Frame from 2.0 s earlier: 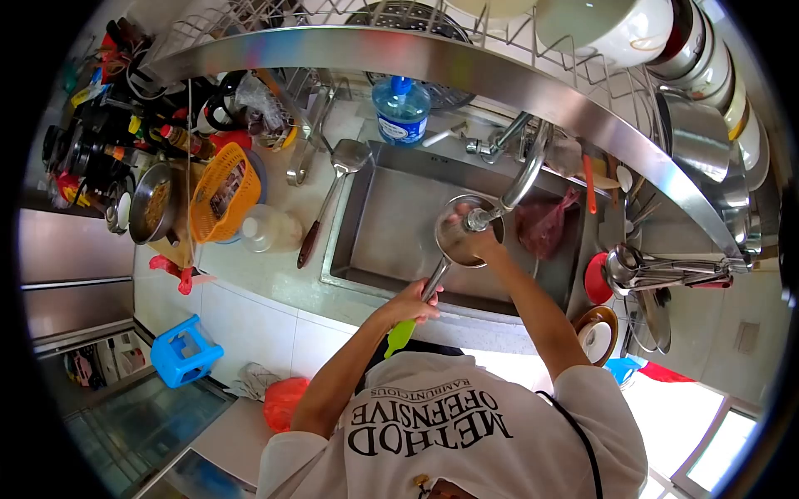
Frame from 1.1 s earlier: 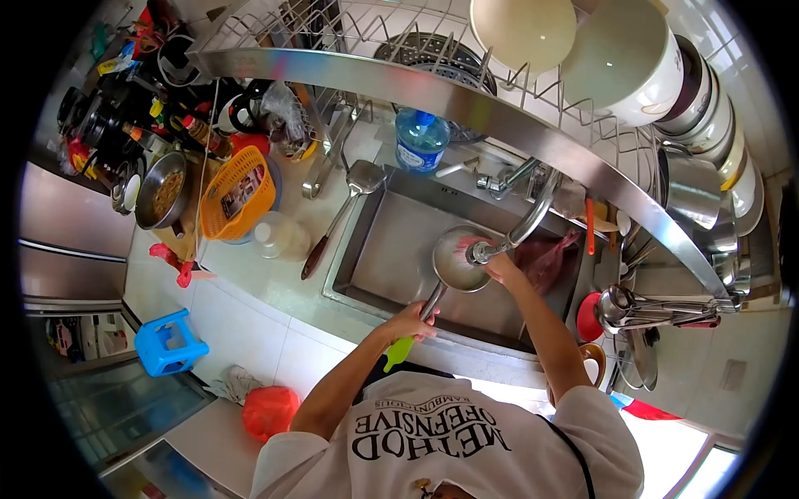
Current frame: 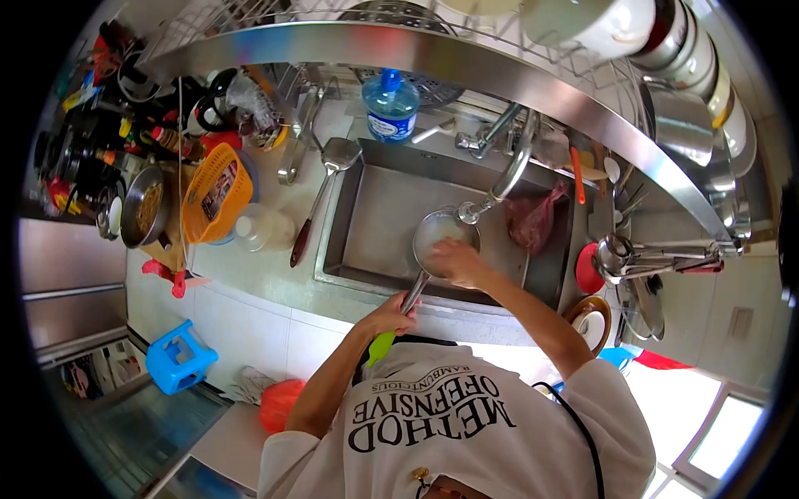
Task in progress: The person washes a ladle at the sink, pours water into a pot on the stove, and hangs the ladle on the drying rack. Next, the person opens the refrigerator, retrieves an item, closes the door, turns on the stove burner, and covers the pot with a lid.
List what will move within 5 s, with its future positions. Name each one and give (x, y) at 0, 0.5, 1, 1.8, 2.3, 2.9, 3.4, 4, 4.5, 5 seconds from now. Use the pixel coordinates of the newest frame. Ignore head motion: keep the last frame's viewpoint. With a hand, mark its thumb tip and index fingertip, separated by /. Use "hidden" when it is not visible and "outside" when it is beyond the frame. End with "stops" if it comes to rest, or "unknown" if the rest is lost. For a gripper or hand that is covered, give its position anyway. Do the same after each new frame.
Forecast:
steel ladle with green handle: (438, 253) (441, 264) (441, 272) (438, 269) (426, 259) (424, 259) (420, 242) (423, 212) (423, 207) (421, 206)
left hand: (417, 327)/(420, 305) (414, 338)/(418, 314) (409, 346)/(414, 322) (407, 346)/(411, 320) (399, 338)/(403, 312) (396, 339)/(400, 313) (394, 325)/(396, 296) (398, 284)/(398, 259) (401, 279)/(399, 254) (400, 276)/(398, 250)
right hand: (443, 267)/(433, 258) (433, 258)/(431, 248) (425, 261)/(424, 254) (433, 258)/(432, 252) (440, 262)/(437, 247) (439, 235)/(425, 239) (490, 263)/(482, 263) (486, 281)/(480, 278) (492, 279)/(485, 278) (491, 280)/(485, 282)

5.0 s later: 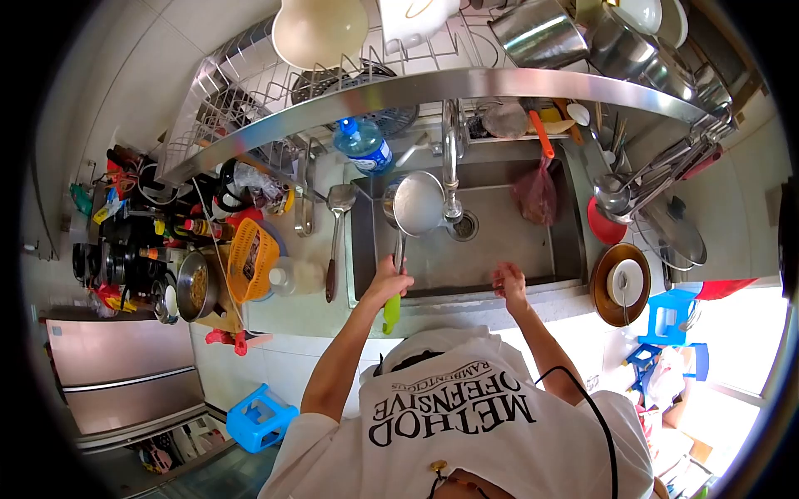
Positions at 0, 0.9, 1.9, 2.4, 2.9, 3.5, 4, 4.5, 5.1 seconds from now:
steel ladle with green handle: (411, 217) (409, 208) (404, 206) (408, 206) (424, 231) (430, 235) (428, 237) (431, 241) (434, 245)
left hand: (411, 282)/(405, 261) (407, 276)/(401, 257) (396, 274)/(388, 254) (394, 274)/(388, 254) (425, 298)/(421, 280) (434, 305)/(431, 285) (434, 306)/(429, 284) (439, 309)/(434, 289) (442, 314)/(437, 294)
right hand: (502, 262)/(499, 267) (503, 263)/(500, 264) (501, 259)/(497, 260) (514, 225)/(503, 225) (458, 164)/(452, 158) (475, 189)/(468, 162) (501, 213)/(484, 187) (454, 174)/(428, 158) (435, 165)/(431, 163)

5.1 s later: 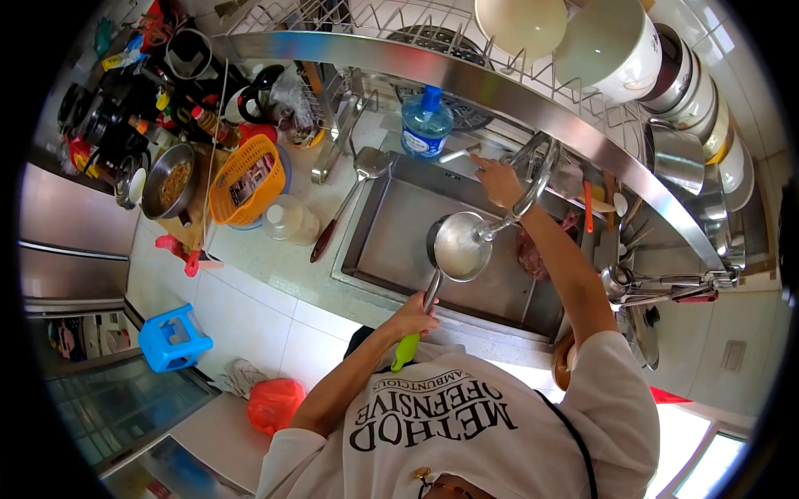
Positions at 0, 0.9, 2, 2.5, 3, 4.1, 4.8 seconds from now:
steel ladle with green handle: (456, 257) (465, 265) (450, 283) (446, 278) (442, 278) (432, 278) (428, 268)
left hand: (437, 326)/(436, 304) (444, 336)/(444, 314) (416, 351)/(423, 331) (412, 348)/(417, 327) (407, 348)/(414, 327) (398, 347)/(405, 326) (392, 343)/(399, 321)
right hand: (487, 183)/(483, 179) (490, 185)/(489, 181) (431, 270)/(440, 255) (445, 272)/(439, 257) (444, 264)/(440, 254) (432, 262)/(433, 256) (449, 271)/(438, 256)

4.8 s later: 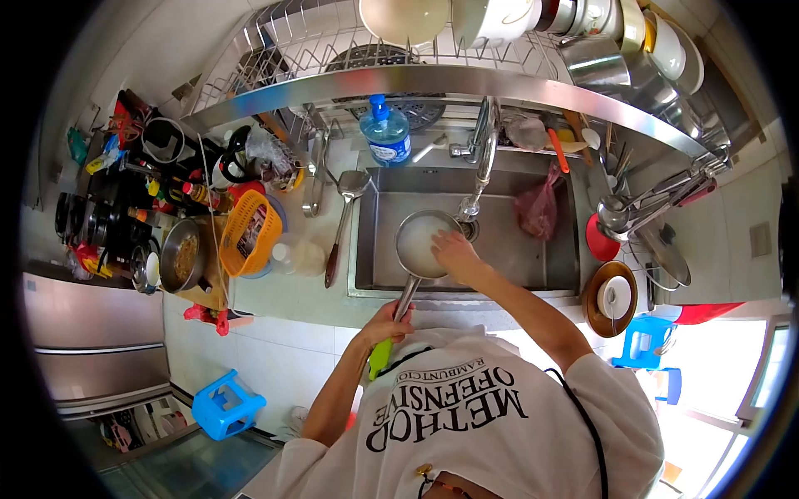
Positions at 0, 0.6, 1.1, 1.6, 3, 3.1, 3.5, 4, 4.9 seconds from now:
steel ladle with green handle: (424, 256) (415, 255) (400, 238) (385, 226) (373, 206) (373, 207) (371, 205) (372, 204) (378, 210)
left hand: (412, 333)/(414, 312) (409, 334)/(408, 310) (393, 325)/(392, 298) (384, 310)/(379, 284) (370, 297)/(363, 270) (370, 297)/(363, 270) (366, 296)/(361, 269) (365, 296)/(359, 268) (373, 304)/(366, 276)
right hand: (446, 254)/(432, 243) (466, 228)/(457, 222) (503, 257)/(498, 253) (509, 262)/(505, 258) (509, 262)/(505, 258) (509, 263)/(506, 259) (509, 263)/(505, 259) stops

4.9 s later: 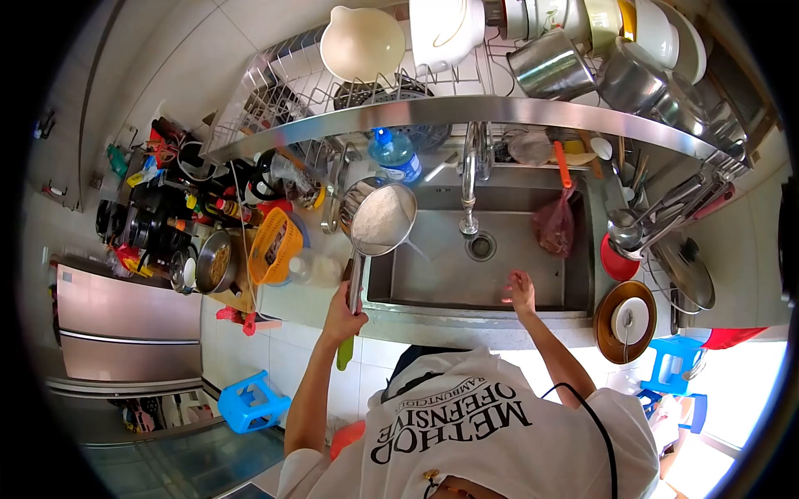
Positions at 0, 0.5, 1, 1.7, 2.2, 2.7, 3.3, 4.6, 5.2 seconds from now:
steel ladle with green handle: (373, 230) (380, 245) (308, 362) (184, 365) (150, 348) (114, 288) (124, 234) (129, 229) (129, 224)
left hand: (365, 315)/(361, 289) (365, 330)/(364, 304) (300, 419)/(308, 402) (198, 403)/(196, 393) (160, 371)/(158, 365) (122, 313)/(121, 306) (123, 251)/(124, 250) (126, 246)/(127, 239) (126, 243)/(126, 235)
right hand: (512, 276)/(510, 273) (527, 252)/(518, 249) (458, 313)/(456, 303) (224, 352)/(222, 350) (174, 320)/(178, 320) (213, 318)/(214, 318) (193, 295)/(195, 296) (185, 318)/(187, 318) (185, 314)/(187, 313)

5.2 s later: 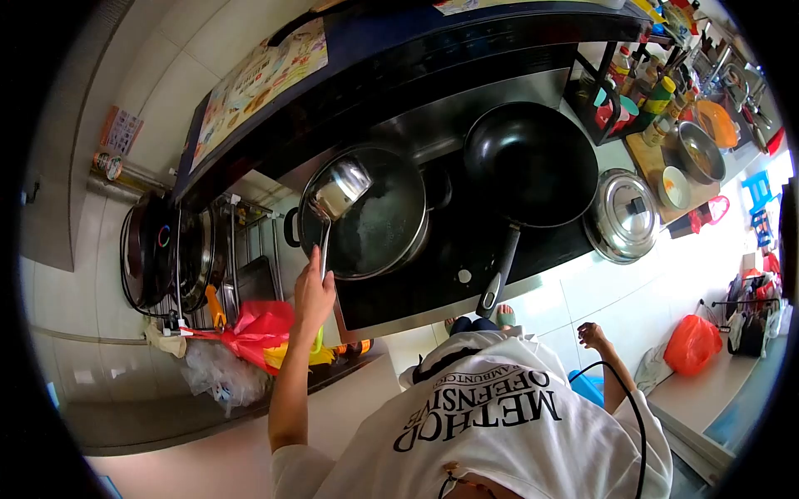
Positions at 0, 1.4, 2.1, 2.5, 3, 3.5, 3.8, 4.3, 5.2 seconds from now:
steel ladle with green handle: (337, 198) (328, 214) (353, 226) (312, 238) (267, 277) (344, 352) (377, 375) (507, 389) (727, 311)
left hand: (329, 274)/(316, 248) (335, 305)/(317, 280) (354, 315)/(337, 290) (323, 322)/(328, 311) (314, 344)/(311, 323) (406, 386)/(405, 385) (438, 385)/(441, 394) (523, 380)/(527, 384) (720, 330)/(717, 335)
right hand: (580, 333)/(577, 331) (577, 341)/(573, 339) (583, 342)/(582, 337) (585, 327)/(582, 325) (584, 353)/(579, 348) (549, 359)/(542, 352) (507, 391)/(494, 384) (640, 343)/(637, 337) (675, 388)/(674, 383)

